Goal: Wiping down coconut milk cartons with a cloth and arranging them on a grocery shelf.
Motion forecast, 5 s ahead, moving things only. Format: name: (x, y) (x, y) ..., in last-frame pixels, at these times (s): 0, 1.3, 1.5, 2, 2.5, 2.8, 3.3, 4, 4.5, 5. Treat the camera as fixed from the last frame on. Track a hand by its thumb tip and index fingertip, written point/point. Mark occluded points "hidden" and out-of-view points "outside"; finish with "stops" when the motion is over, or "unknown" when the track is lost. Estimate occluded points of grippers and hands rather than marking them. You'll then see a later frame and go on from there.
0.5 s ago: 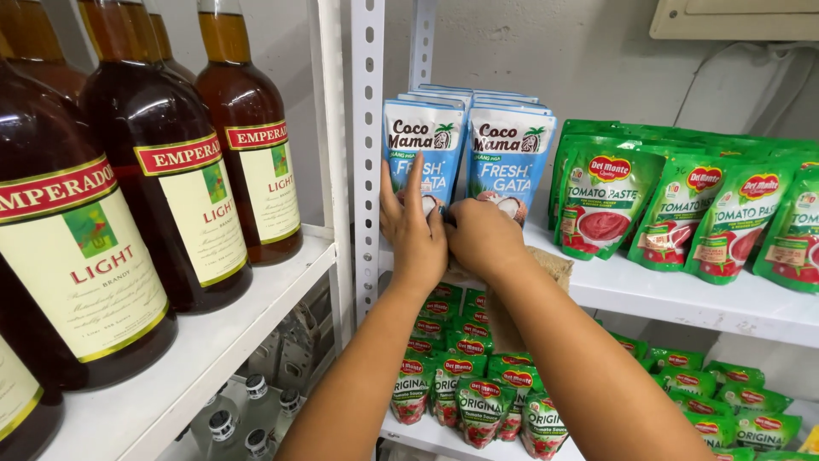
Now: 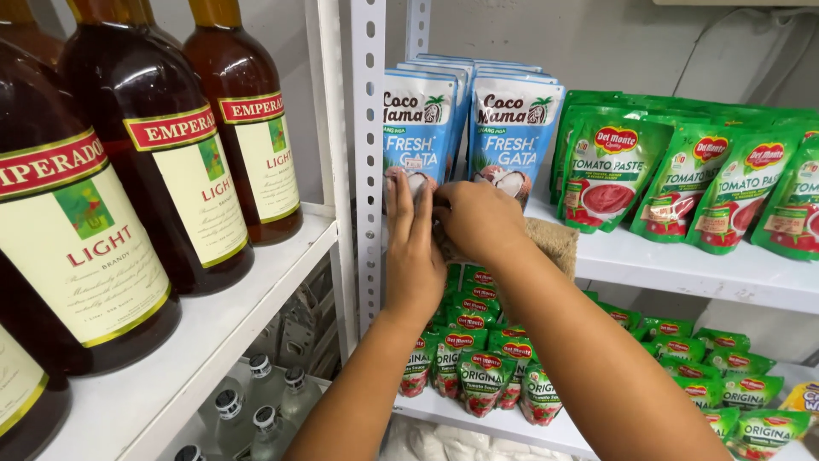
beige wiping cloth: (548, 248) (555, 365) outside outside outside outside outside (577, 434) (588, 449) (639, 440)
blue Coco Mama coconut milk pouch: hidden outside outside outside outside outside (576, 431) (522, 389) (498, 383) (551, 394)
left hand: (427, 226)/(430, 180) (551, 389)/(545, 358) outside outside outside outside outside (517, 423)/(541, 397) (485, 384)/(503, 346) (600, 443)/(558, 351)
right hand: (445, 209)/(441, 203) (575, 376)/(588, 352) outside outside outside outside outside outside/(564, 442) outside (601, 431)/(606, 393)

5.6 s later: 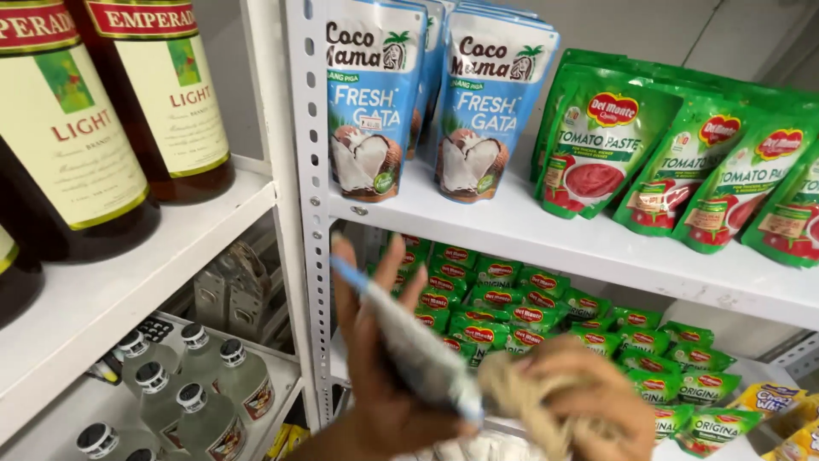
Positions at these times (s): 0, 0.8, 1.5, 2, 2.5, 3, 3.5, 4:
beige wiping cloth: (527, 397) (539, 265) (541, 245) (573, 266) (545, 247) (529, 237) (529, 237) (554, 250)
blue Coco Mama coconut milk pouch: (409, 343) (498, 115) (485, 111) (479, 116) (458, 111) (453, 110) (457, 115) (464, 120)
left hand: (481, 411)/(383, 288) (532, 131)/(500, 65) (517, 135)/(501, 62) (499, 192)/(506, 130) (485, 195)/(497, 150) (466, 201)/(488, 153) (463, 209)/(462, 179) (456, 221)/(457, 185)
right hand: (560, 430)/(545, 417) (512, 215)/(523, 201) (505, 196)/(516, 186) (526, 200)/(522, 185) (496, 160)/(496, 151) (493, 156)/(485, 153) (491, 157)/(490, 153) (501, 175)/(496, 164)

